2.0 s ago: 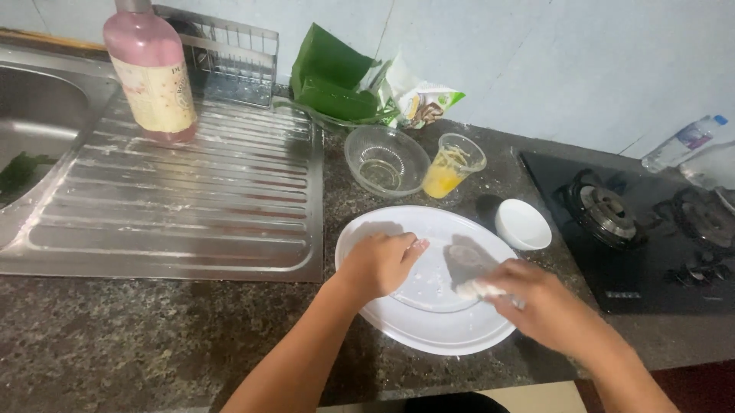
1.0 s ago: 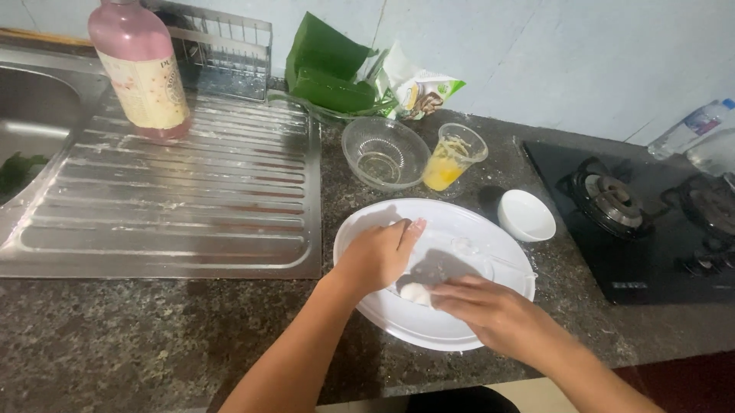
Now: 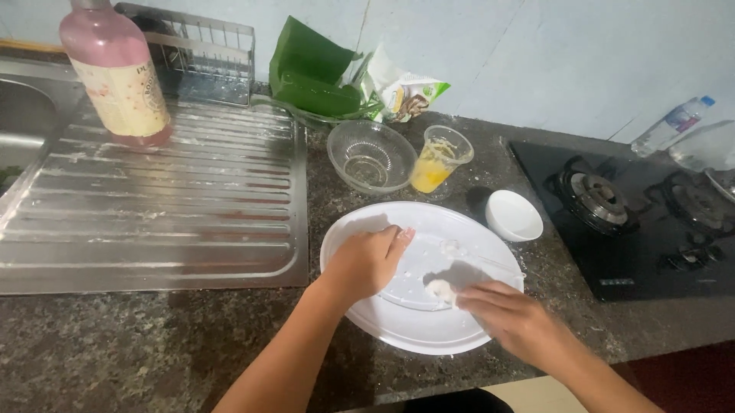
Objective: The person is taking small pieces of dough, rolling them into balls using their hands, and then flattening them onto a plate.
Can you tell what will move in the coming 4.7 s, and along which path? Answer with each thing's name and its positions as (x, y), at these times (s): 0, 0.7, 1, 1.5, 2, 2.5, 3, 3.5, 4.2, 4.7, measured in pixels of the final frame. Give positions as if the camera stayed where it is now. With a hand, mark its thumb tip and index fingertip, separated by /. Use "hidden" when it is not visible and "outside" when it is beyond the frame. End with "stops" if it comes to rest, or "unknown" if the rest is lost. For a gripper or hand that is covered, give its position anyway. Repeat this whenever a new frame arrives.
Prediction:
large lump of white dough: (442, 290) (423, 273) (428, 283) (418, 290) (429, 279) (426, 267) (425, 271) (425, 271) (429, 276) (430, 274)
left hand: (409, 235)/(387, 262) (408, 239)/(398, 257) (417, 267)/(406, 277) (409, 288)/(405, 298) (415, 278)/(408, 284) (410, 269)/(415, 254) (408, 273)/(414, 259) stops
right hand: (478, 320)/(459, 304) (442, 289)/(429, 269) (438, 305)/(429, 280) (442, 317)/(424, 296) (448, 297)/(438, 273) (454, 277)/(445, 270) (432, 332)/(439, 298) (430, 320)/(440, 307) (432, 324)/(441, 314) (439, 334)/(443, 325)

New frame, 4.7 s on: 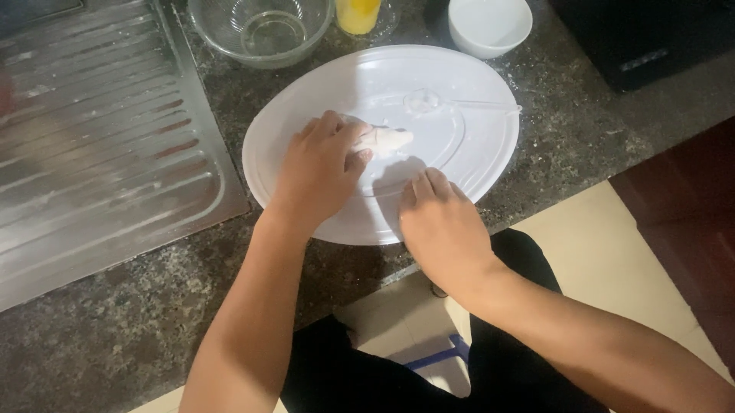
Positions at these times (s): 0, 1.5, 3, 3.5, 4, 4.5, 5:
large lump of white dough: (384, 140) (370, 44) (339, 64) (322, 98) (335, 85) (348, 72) (354, 66)
left hand: (360, 150)/(363, 132) (375, 49)/(374, 26) (343, 48)/(350, 41) (316, 60)/(335, 82) (312, 38)/(342, 99) (318, 54)/(345, 72) (352, 52)/(347, 49)
right hand: (412, 204)/(416, 192) (393, 52)/(372, 32) (371, 92)/(355, 78) (396, 65)/(378, 67) (390, 85)/(370, 81) (374, 95)/(354, 53) (382, 88)/(364, 58)

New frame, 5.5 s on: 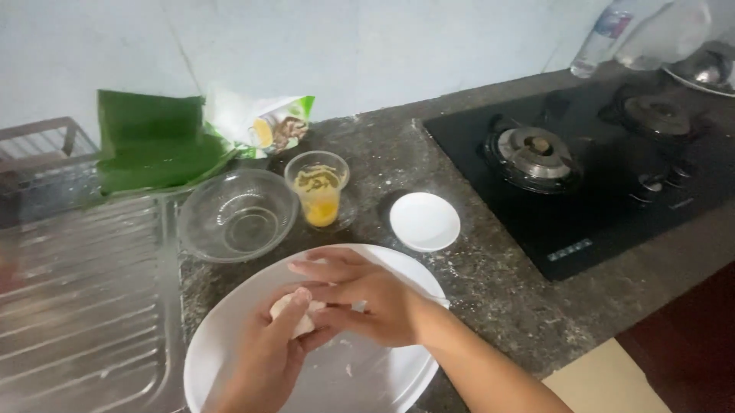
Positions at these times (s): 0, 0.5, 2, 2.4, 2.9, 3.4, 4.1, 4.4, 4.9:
large lump of white dough: (295, 313) (280, 307) (310, 305) (306, 301) (307, 309) (336, 321) (322, 304) (304, 314) (300, 310)
left hand: (304, 294)/(325, 287) (298, 285)/(309, 292) (275, 297)/(312, 282) (289, 309)/(320, 286) (301, 313)/(316, 281) (349, 339)/(332, 305) (317, 306)/(317, 298) (313, 316)/(311, 287) (314, 315)/(313, 290)
right hand: (318, 310)/(295, 303) (311, 331)/(287, 302) (311, 319)/(330, 342) (312, 303)/(350, 340) (310, 309)/(328, 336) (338, 265)/(360, 324) (335, 263)/(338, 314) (323, 288)/(326, 321) (318, 293)/(320, 308)

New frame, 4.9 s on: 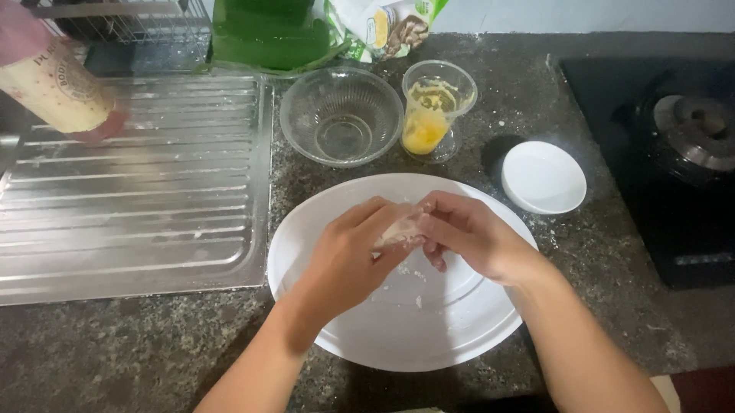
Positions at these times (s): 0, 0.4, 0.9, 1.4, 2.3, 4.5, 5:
large lump of white dough: (400, 233) (393, 233) (358, 229) (354, 231) (342, 238) hidden hidden
small piece of white dough: hidden hidden (417, 215) (407, 224) (395, 255) hidden hidden
left hand: (413, 242)/(419, 216) (413, 249)/(418, 229) (368, 235)/(370, 214) (360, 239)/(364, 231) (383, 198)/(426, 205) unknown
right hand: (418, 221)/(416, 237) (414, 232)/(410, 242) (422, 225)/(411, 228) (411, 235)/(408, 224) (395, 265)/(388, 253) unknown

